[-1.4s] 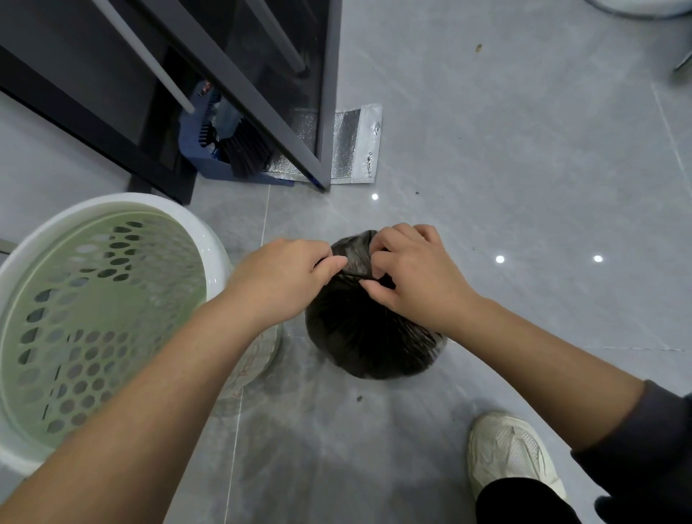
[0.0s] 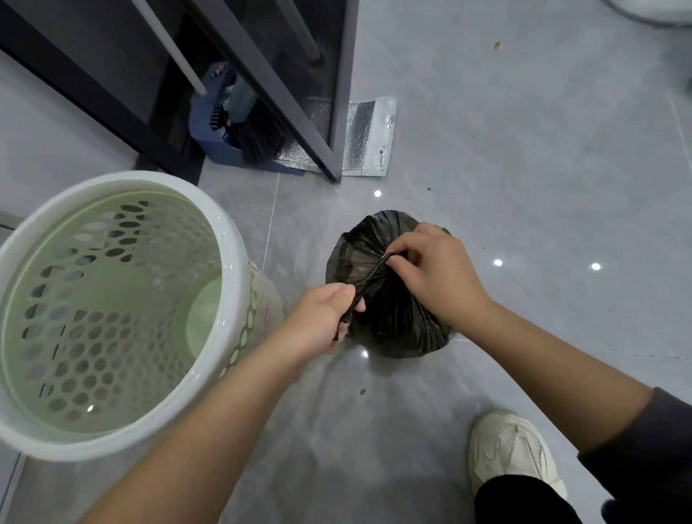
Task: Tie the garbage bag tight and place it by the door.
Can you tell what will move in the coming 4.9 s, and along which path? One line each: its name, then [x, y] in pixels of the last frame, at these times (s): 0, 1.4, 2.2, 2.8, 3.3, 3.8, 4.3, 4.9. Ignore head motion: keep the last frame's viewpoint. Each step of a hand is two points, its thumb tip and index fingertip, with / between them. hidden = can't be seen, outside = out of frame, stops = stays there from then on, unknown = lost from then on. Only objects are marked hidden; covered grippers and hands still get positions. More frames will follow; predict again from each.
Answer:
black garbage bag with knotted top: [387, 286] [408, 308] [417, 314] [419, 317] [424, 311] [419, 313] [413, 310] [420, 310]
left hand: [351, 287]/[360, 311] [395, 243]/[389, 238] [409, 286]/[412, 277] [405, 273]/[402, 290] [409, 290]/[423, 257] [408, 279]/[410, 271] [409, 287]/[406, 302] [411, 291]/[398, 278]
right hand: [391, 258]/[386, 258] [413, 295]/[409, 299] [422, 303]/[416, 299] [427, 299]/[422, 297] [430, 291]/[427, 287] [424, 295]/[419, 295] [425, 301]/[413, 288] [420, 282]/[411, 281]

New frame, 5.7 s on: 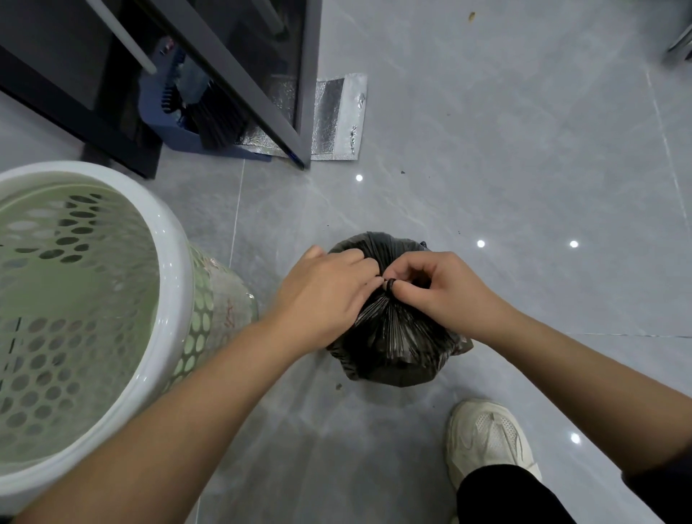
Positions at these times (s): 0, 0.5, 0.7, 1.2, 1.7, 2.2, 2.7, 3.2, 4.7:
black garbage bag with knotted top: [395, 310] [396, 310] [394, 312] [402, 314] [389, 313] [393, 329] [392, 285] [391, 310] [388, 303]
left hand: [378, 275]/[361, 293] [386, 286]/[377, 276] [375, 267]/[361, 294] [366, 282]/[382, 259] [363, 273]/[355, 289] [376, 286]/[360, 287] [364, 263]/[371, 269] [369, 264]/[368, 287] [377, 276]/[386, 280]
right hand: [391, 286]/[384, 289] [394, 278]/[384, 280] [392, 284]/[386, 283] [396, 278]/[388, 286] [386, 286]/[375, 283] [388, 281]/[379, 287] [389, 278]/[380, 278] [389, 276]/[378, 267] [391, 274]/[388, 275]

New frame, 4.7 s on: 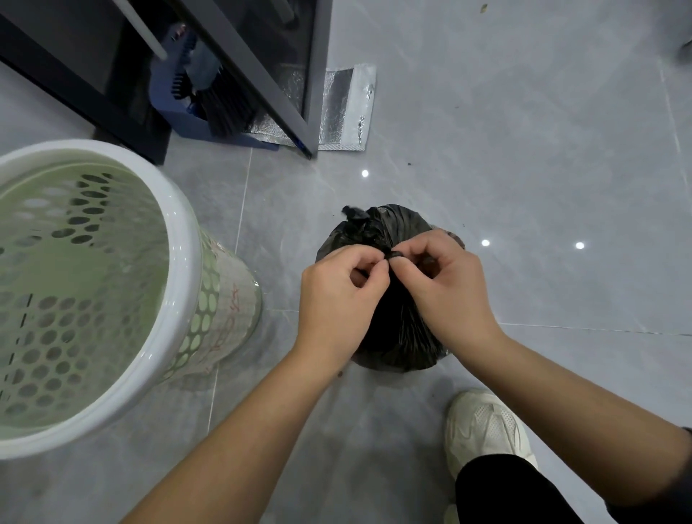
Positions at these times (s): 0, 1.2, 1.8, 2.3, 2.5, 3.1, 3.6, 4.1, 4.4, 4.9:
black garbage bag with knotted top: [391, 287] [376, 256] [373, 265] [385, 315] [388, 297] hidden hidden hidden hidden hidden
left hand: [381, 261]/[390, 265] [387, 252]/[387, 254] [384, 255]/[388, 252] [364, 270]/[369, 258] [362, 299]/[359, 274] unknown
right hand: [395, 260]/[392, 260] [394, 256]/[391, 259] [389, 277]/[406, 269] [399, 280]/[399, 285] [400, 280]/[404, 285] unknown

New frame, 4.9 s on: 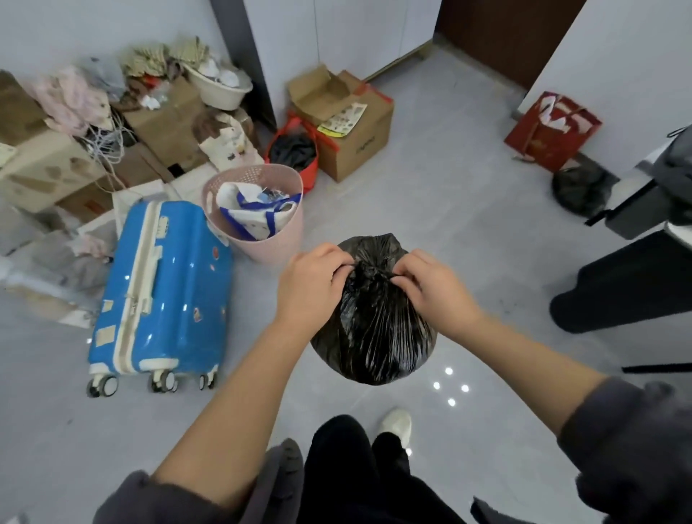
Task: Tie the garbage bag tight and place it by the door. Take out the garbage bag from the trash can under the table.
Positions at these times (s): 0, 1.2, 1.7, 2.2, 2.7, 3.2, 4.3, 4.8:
black garbage bag with knotted top: [374, 310] [549, 82] [588, 53] [594, 84] [556, 150] [543, 161] [537, 168] [537, 168]
left hand: [346, 266]/[349, 267] [545, 50]/[543, 55] [586, 24]/[585, 30] [590, 67]/[589, 69] [552, 137]/[552, 140] [532, 156]/[529, 152] [588, 61]/[582, 49] [570, 69]/[555, 59]
right hand: [395, 277]/[400, 278] [569, 64]/[571, 65] [608, 35]/[610, 37] [608, 75]/[610, 75] [567, 145]/[566, 146] [551, 165]/[556, 160] [601, 75]/[617, 65] [589, 84]/[610, 69]

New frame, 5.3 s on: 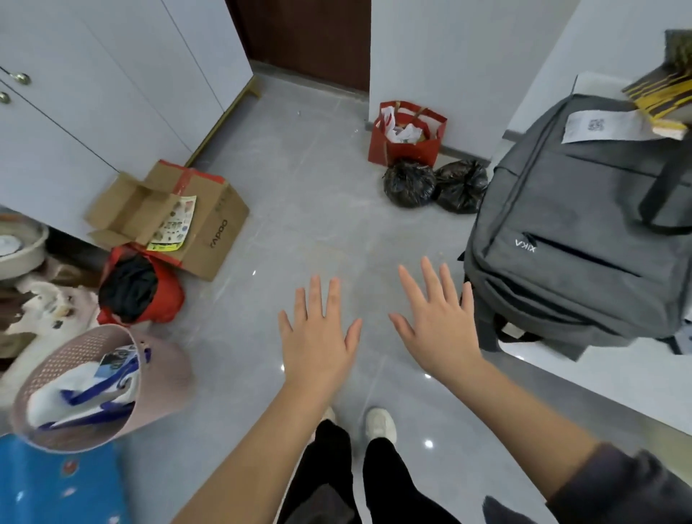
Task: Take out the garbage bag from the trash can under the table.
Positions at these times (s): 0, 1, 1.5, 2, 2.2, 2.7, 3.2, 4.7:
left hand: [357, 318]/[331, 278] outside outside outside outside outside outside outside
right hand: [394, 313]/[406, 269] outside outside outside outside outside outside outside

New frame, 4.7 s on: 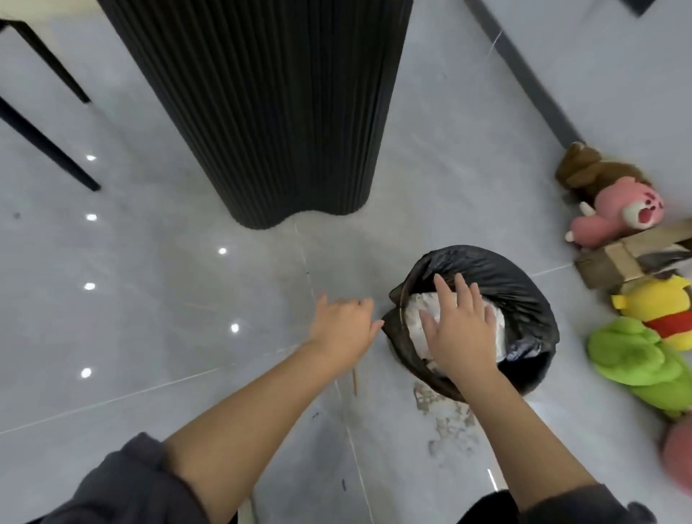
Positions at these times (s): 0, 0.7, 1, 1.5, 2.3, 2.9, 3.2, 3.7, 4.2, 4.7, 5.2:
black garbage bag with white paper waste: [476, 320] [476, 320] [434, 328] [442, 326] [458, 343] [459, 342] [447, 347] [423, 344] [433, 346] [472, 348] [516, 333]
left hand: [379, 316]/[360, 310] [359, 267]/[360, 292] [382, 267]/[383, 277] [393, 277]/[379, 271] [374, 310]/[369, 330] [377, 319]/[377, 317] [380, 300]/[381, 304] [367, 303]/[367, 303] [366, 320]/[359, 322] [381, 318]/[376, 319] [397, 314]/[393, 315]
right hand: [424, 311]/[440, 276] [418, 263]/[429, 237] [405, 249]/[409, 228] [435, 242]/[432, 240] [501, 309]/[515, 312] [473, 296]/[469, 281] [387, 340]/[382, 290] [379, 298]/[365, 317] [397, 283]/[396, 293] [447, 260]/[434, 286] [545, 216]/[506, 235]

